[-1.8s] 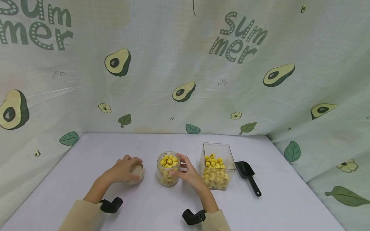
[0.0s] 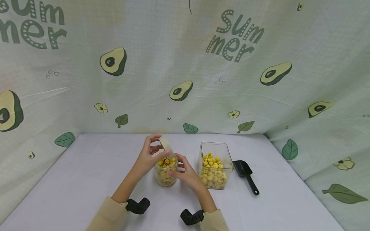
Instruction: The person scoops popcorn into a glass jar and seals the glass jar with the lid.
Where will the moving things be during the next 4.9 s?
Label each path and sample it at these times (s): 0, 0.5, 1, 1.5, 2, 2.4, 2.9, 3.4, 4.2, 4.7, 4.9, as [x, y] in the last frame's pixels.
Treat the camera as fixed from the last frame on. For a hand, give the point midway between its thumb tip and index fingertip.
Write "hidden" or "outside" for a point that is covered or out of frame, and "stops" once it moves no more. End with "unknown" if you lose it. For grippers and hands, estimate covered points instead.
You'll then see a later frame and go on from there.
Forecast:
round beige jar lid: [166, 148] [167, 153] [161, 157] [164, 160] stops
left hand: [164, 145] [168, 148] [158, 153] [159, 161] [163, 160] [164, 161] [161, 161] [160, 167] stops

